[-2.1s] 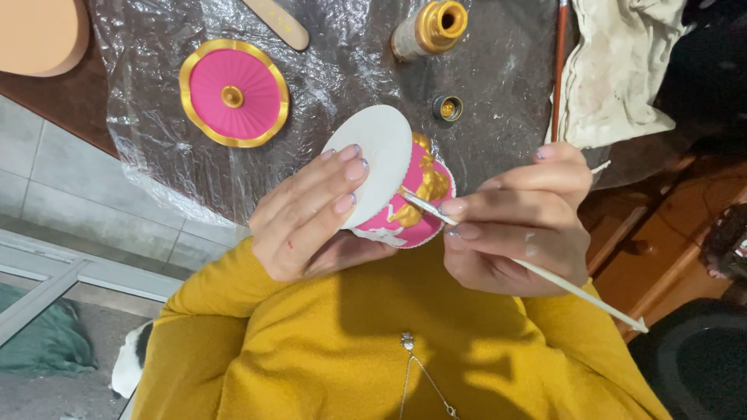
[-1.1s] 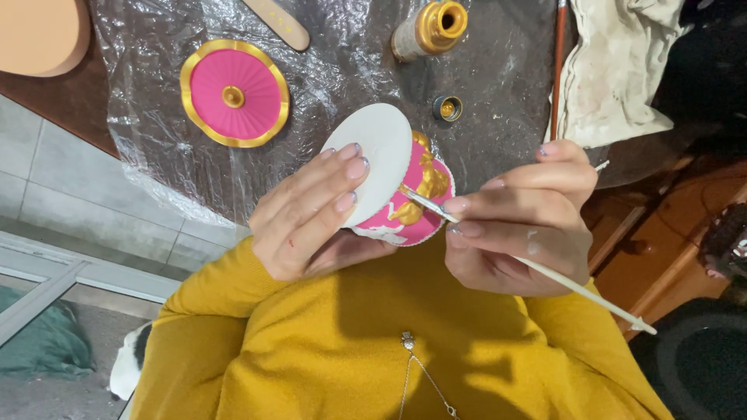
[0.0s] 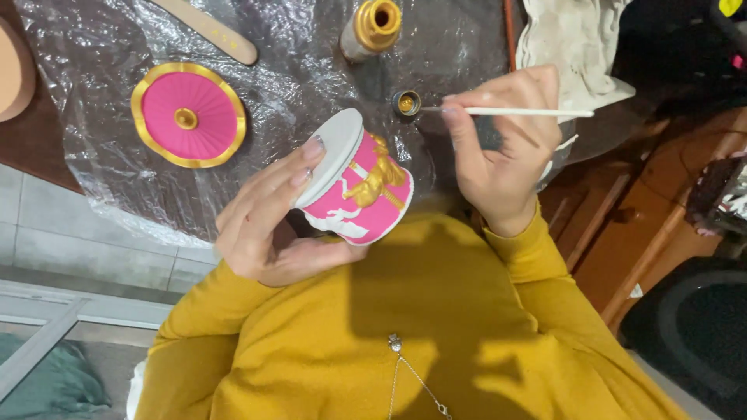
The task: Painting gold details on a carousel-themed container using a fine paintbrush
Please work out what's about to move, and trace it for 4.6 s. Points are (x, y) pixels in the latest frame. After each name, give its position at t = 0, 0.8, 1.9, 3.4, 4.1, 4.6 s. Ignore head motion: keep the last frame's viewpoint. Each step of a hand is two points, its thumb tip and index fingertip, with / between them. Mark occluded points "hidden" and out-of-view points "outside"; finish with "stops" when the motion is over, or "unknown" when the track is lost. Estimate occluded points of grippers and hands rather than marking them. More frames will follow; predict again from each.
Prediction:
pink and white carousel container with gold horses: (356, 181) (361, 187) (361, 210) stops
fine white-handled paintbrush: (504, 112) (555, 100) (516, 141) stops
left hand: (372, 247)/(301, 176) (375, 250)/(305, 182) (371, 267)/(326, 192) stops
right hand: (453, 98)/(451, 111) (492, 96)/(479, 98) (428, 174)/(423, 173) (425, 174)/(422, 174) (429, 178)/(422, 179) (430, 179)/(424, 180)

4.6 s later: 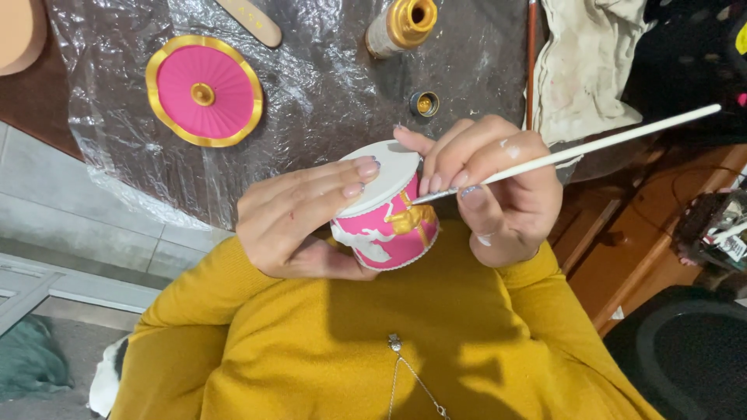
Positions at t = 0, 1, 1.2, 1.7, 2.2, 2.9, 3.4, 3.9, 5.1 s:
pink and white carousel container with gold horses: (385, 207) (387, 207) (387, 206) (386, 206) (385, 206) (387, 206) (388, 207) (379, 193) (390, 199)
fine white-handled paintbrush: (564, 155) (581, 168) (577, 171) (577, 171) (579, 173) (580, 180) (580, 179) (577, 136) (604, 177)
left hand: (388, 269)/(358, 191) (387, 267)/(361, 195) (389, 264)/(361, 192) (384, 270)/(360, 194) (386, 265)/(360, 193) (387, 267)/(360, 195) (387, 267)/(360, 193) (381, 260)/(338, 176) (388, 263)/(363, 186)
right hand: (473, 184)/(462, 185) (477, 194)/(465, 197) (471, 196)/(470, 190) (470, 196)/(466, 195) (470, 199)/(461, 206) (469, 197)/(462, 202) (469, 197)/(470, 204) (497, 121)/(503, 117) (531, 196)/(516, 185)

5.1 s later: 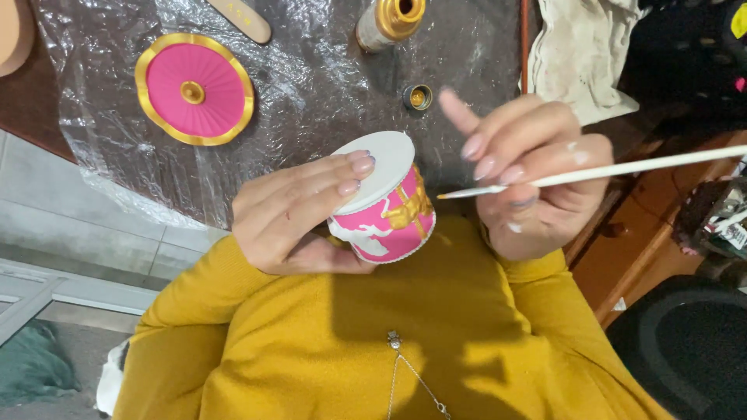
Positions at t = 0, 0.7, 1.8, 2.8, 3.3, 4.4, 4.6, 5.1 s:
pink and white carousel container with gold horses: (383, 198) (381, 201) (382, 202) (382, 201) (377, 201) (450, 176) (435, 215) (394, 201)
fine white-handled paintbrush: (595, 173) (574, 165) (571, 166) (570, 164) (609, 188) (574, 191) (524, 210) (664, 173)
left hand: (383, 263)/(355, 186) (381, 265)/(355, 188) (381, 266)/(355, 190) (381, 265)/(353, 190) (374, 269)/(340, 194) (411, 282)/(382, 320) (437, 263)/(419, 138) (378, 254)/(345, 172)
right hand: (522, 194)/(507, 182) (465, 193)/(454, 195) (462, 191)/(451, 193) (463, 192)/(453, 191) (572, 175)/(587, 176) (444, 236)/(565, 153) (446, 272)/(485, 194) (613, 161)/(579, 127)

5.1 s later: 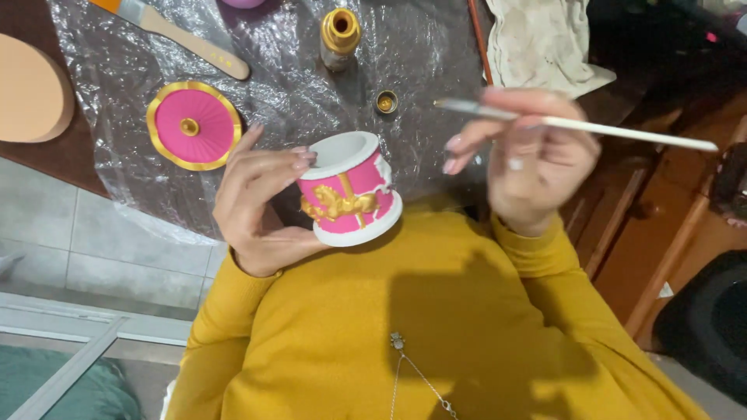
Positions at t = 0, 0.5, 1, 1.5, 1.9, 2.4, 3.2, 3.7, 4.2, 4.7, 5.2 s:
pink and white carousel container with gold horses: (348, 190) (346, 175) (344, 173) (346, 209) (333, 217) (338, 228) stops
fine white-handled paintbrush: (572, 125) (437, 100) (442, 97) (522, 187) (507, 245) (482, 184) (484, 202) (482, 201) (481, 199) (486, 202) (488, 207)
left hand: (341, 241)/(299, 169) (347, 213)/(304, 160) (348, 213)/(302, 162) (343, 257)/(308, 195) (361, 261)/(294, 192) (363, 267)/(305, 197) (367, 264)/(305, 195) (369, 271)/(304, 196) stops
right hand: (524, 122)/(492, 100) (406, 99)/(396, 106) (407, 96)/(397, 106) (448, 209)/(446, 207) (438, 245)/(442, 242) (423, 209)/(428, 206) (418, 227)/(418, 225) (415, 229)/(418, 224) (413, 226)/(414, 224) (417, 228)/(417, 226) (420, 230)/(416, 234)

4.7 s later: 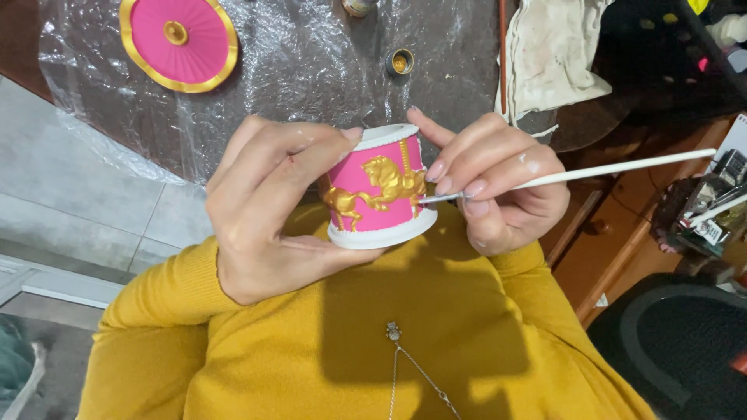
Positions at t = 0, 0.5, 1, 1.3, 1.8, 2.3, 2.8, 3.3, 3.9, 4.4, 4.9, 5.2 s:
fine white-handled paintbrush: (565, 176) (566, 182) (566, 186) (567, 186) (569, 193) (568, 192) (569, 190) (568, 189) (567, 189) (572, 189) (571, 198) (573, 199)
left hand: (406, 239)/(350, 140) (404, 237)/(350, 140) (401, 237)/(349, 141) (405, 243)/(352, 143) (394, 249)/(350, 146) (396, 245)/(352, 144) (406, 244)/(353, 148) (398, 242)/(353, 146) (395, 246)/(351, 145) (398, 238)/(352, 149) (399, 246)/(352, 147) (400, 247)/(352, 149)
right hand: (474, 197)/(471, 195) (475, 199)/(470, 204) (475, 205)/(466, 207) (477, 204)/(469, 207) (478, 209)/(469, 215) (480, 208)/(469, 213) (483, 205)/(471, 207) (481, 205)/(470, 202) (478, 203)/(467, 204) (486, 204)/(474, 205) (478, 209)/(469, 214) (479, 208)/(472, 215)

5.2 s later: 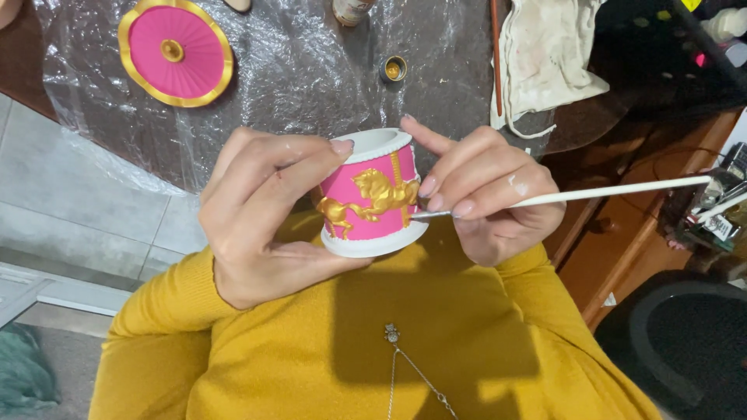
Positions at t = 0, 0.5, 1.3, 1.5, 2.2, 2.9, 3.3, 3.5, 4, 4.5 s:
pink and white carousel container with gold horses: (370, 192) (370, 193) (377, 205) (377, 209) (375, 211) (375, 211) (377, 203) (373, 184) (367, 170) (350, 159)
fine white-handled paintbrush: (559, 196) (568, 205) (567, 200) (561, 188) (544, 169) (545, 180) (577, 238) (557, 274) (507, 266) (587, 247)
left hand: (389, 249)/(337, 153) (388, 244)/(340, 165) (378, 257)/(353, 163) (379, 250)/(353, 158) (381, 256)/(356, 156) (378, 255)/(356, 156) (382, 249)/(349, 151) (389, 238)/(334, 143) (396, 220)/(322, 146) (338, 206)/(321, 196)
right hand: (467, 207)/(460, 215) (484, 218)/(480, 226) (476, 239)/(468, 229) (456, 240)/(445, 234) (440, 236)/(433, 229) (447, 241)/(434, 238) (493, 224)/(500, 219) (484, 248)/(495, 240) (469, 242)/(466, 232) (563, 247)/(541, 224)

